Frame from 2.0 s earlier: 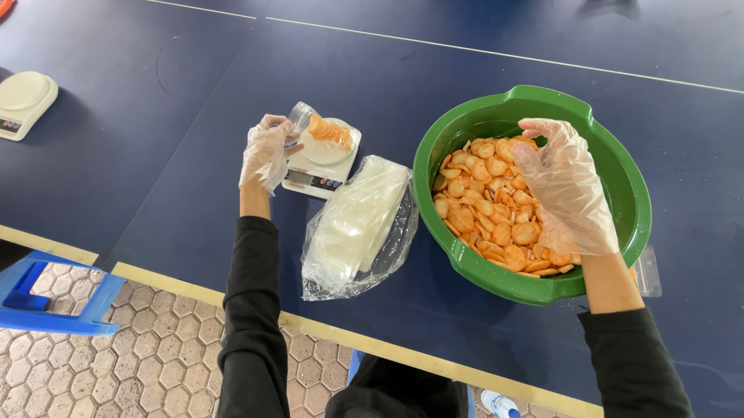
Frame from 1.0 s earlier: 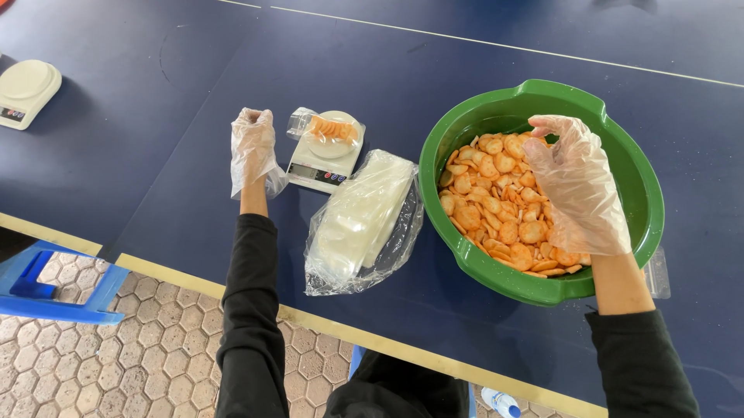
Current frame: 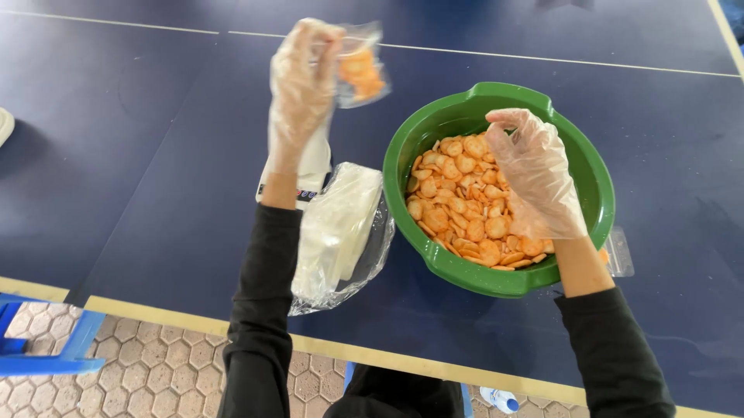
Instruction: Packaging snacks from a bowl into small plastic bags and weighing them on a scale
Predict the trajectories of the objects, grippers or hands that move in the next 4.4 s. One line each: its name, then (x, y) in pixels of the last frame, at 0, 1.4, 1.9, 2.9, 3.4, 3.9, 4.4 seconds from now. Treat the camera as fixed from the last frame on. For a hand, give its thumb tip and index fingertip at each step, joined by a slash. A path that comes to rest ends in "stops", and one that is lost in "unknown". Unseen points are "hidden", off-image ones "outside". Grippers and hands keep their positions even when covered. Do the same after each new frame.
small clear bag filled with crackers: (360, 67) (512, 135) (512, 140) (508, 151) (507, 140) (505, 137) (513, 136)
left hand: (337, 38)/(336, 46) (526, 123)/(528, 109) (525, 124)/(528, 113) (517, 120)/(524, 114) (513, 111)/(511, 112) (511, 111)/(509, 110) (523, 112)/(525, 114)
right hand: (493, 129)/(489, 122) (518, 116)/(525, 113) (516, 124)/(523, 116) (512, 124)/(517, 119) (518, 122)/(522, 121) (519, 122)/(523, 120) (523, 121)/(528, 120)

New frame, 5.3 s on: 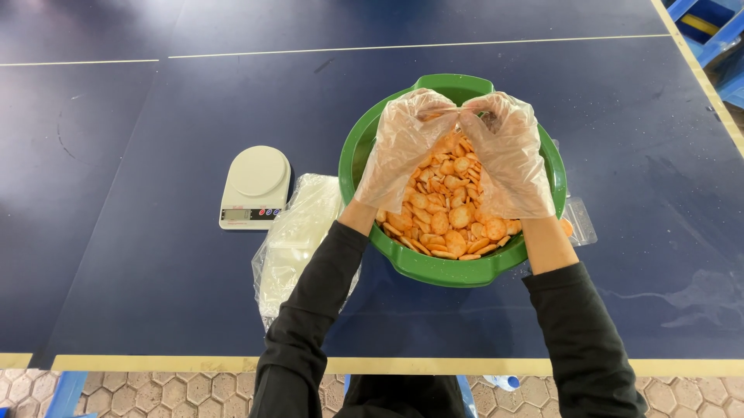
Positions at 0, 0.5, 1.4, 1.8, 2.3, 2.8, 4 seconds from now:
small clear bag filled with crackers: (456, 128) (486, 115) (610, 235) stops
left hand: (453, 114)/(455, 114) (459, 109)/(454, 74) (447, 148)/(439, 149) (452, 125)/(446, 140) (353, 189)/(354, 186) (316, 259)/(292, 233) (262, 258)/(283, 253)
right hand: (456, 115)/(461, 112) (511, 107)/(518, 113) (649, 233)/(637, 196) (583, 144)/(574, 138) (440, 176)/(440, 171) (445, 177)/(445, 177) (446, 178)/(446, 179)

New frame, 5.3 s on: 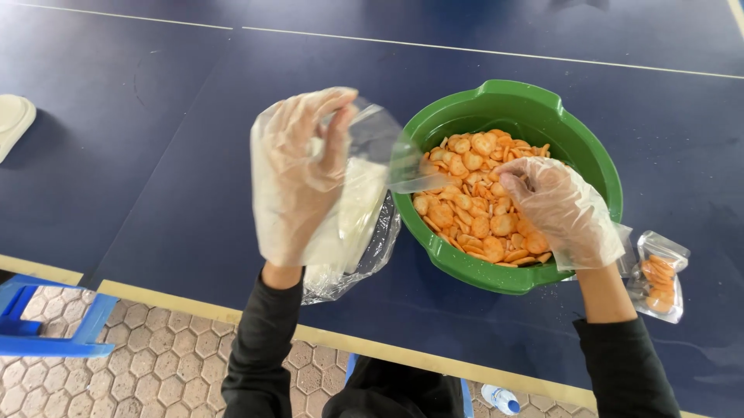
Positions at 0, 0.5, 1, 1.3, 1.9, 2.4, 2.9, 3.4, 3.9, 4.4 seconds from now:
clear zip pouch: (386, 149) (533, 109) (542, 100) (528, 94) (523, 112) (521, 117) (520, 122) stops
left hand: (351, 107)/(355, 99) (507, 89)/(533, 82) (545, 101)/(510, 51) (555, 121)/(515, 42) (552, 130)/(529, 71) (548, 146)/(541, 78) (549, 163)/(546, 85) stops
right hand: (506, 174)/(499, 180) (552, 99)/(554, 94) (574, 93)/(571, 103) (550, 110)/(550, 111) (549, 115)/(542, 117) (538, 117)/(534, 116) (535, 121)/(536, 114) (530, 122)/(533, 114) (538, 124)/(538, 110) (537, 130)/(538, 105)

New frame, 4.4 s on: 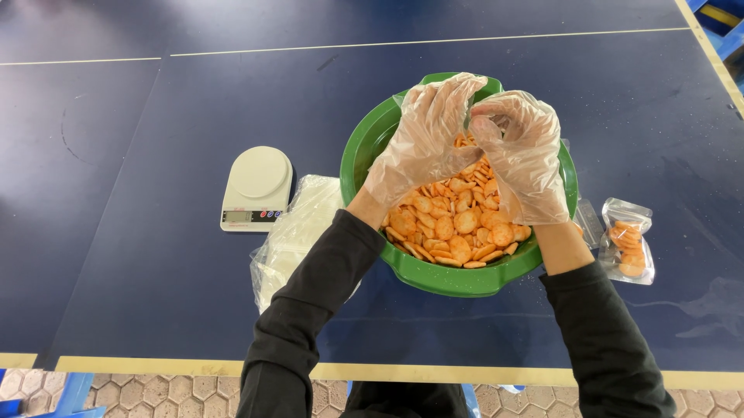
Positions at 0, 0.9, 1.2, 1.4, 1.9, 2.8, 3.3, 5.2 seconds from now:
clear zip pouch: (453, 122) (448, 123) (443, 123) (443, 123) (430, 120) (459, 77) (473, 81) (499, 84)
left hand: (498, 153)/(473, 78) (488, 151)/(474, 81) (487, 150)/(475, 85) (489, 144)/(473, 86) (475, 150)/(466, 94) (484, 124)/(469, 119) (466, 122)/(465, 116) (434, 120)/(434, 111)
right hand: (474, 125)/(470, 100) (471, 126)/(469, 109) (465, 122)/(463, 112) (466, 120)/(461, 115) (468, 128)/(471, 118) (467, 114)/(473, 118) (471, 116)/(478, 134) (471, 117)/(477, 141)

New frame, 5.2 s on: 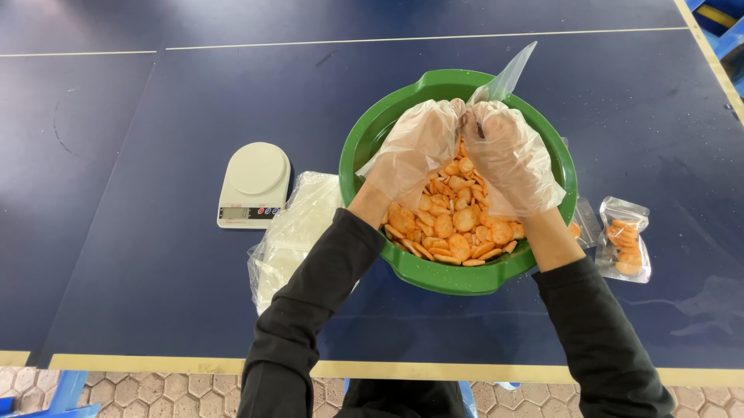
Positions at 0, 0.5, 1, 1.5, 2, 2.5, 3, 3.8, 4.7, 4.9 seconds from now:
clear zip pouch: (499, 81) (496, 72) (515, 75) (512, 84) (480, 75) (470, 59) (461, 104) (447, 110) (448, 97) (444, 107)
left hand: (432, 117)/(433, 109) (470, 129)/(456, 125) (470, 124)/(458, 113) (462, 119)/(454, 83) (463, 114)/(476, 88) (472, 108)/(467, 73) (491, 113)/(479, 64) (484, 116)/(473, 76) (474, 111)/(454, 71) (472, 94)/(456, 80)
right hand: (471, 114)/(476, 139) (463, 114)/(467, 131) (474, 113)/(482, 133) (468, 118)/(479, 136) (476, 116)/(493, 132) (471, 100)/(470, 105) (486, 112)/(478, 106) (494, 105)/(483, 107) (506, 89)/(494, 89) (500, 89)/(487, 91)

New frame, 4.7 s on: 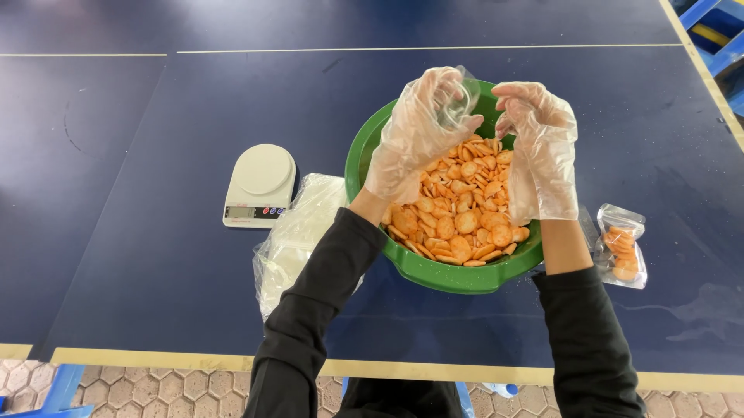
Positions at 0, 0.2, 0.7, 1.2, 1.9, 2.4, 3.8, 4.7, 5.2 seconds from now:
clear zip pouch: (453, 102) (450, 111) (452, 102) (459, 107) (454, 106) (446, 99) (445, 99) (449, 103) (438, 94)
round orange cracker: (466, 222) (466, 222) (466, 222) (467, 219) (468, 91) hidden hidden hidden hidden
round orange cracker: hidden hidden hidden hidden hidden hidden (467, 169) (456, 94) hidden
left hand: (479, 116)/(460, 77) (477, 100)/(462, 86) (471, 107)/(450, 79) (473, 118)/(457, 90) (471, 111)/(450, 79) (460, 106)/(446, 91) (463, 104)/(435, 77) (467, 108)/(441, 73) (458, 98)/(423, 67)
right hand: (510, 95)/(498, 95) (504, 96)/(491, 98) (470, 205)/(467, 203) (468, 226)/(460, 218) (469, 84)/(483, 86) (449, 89)/(453, 96) (474, 153)/(468, 158) (458, 84)/(467, 87) (450, 139)/(445, 137)

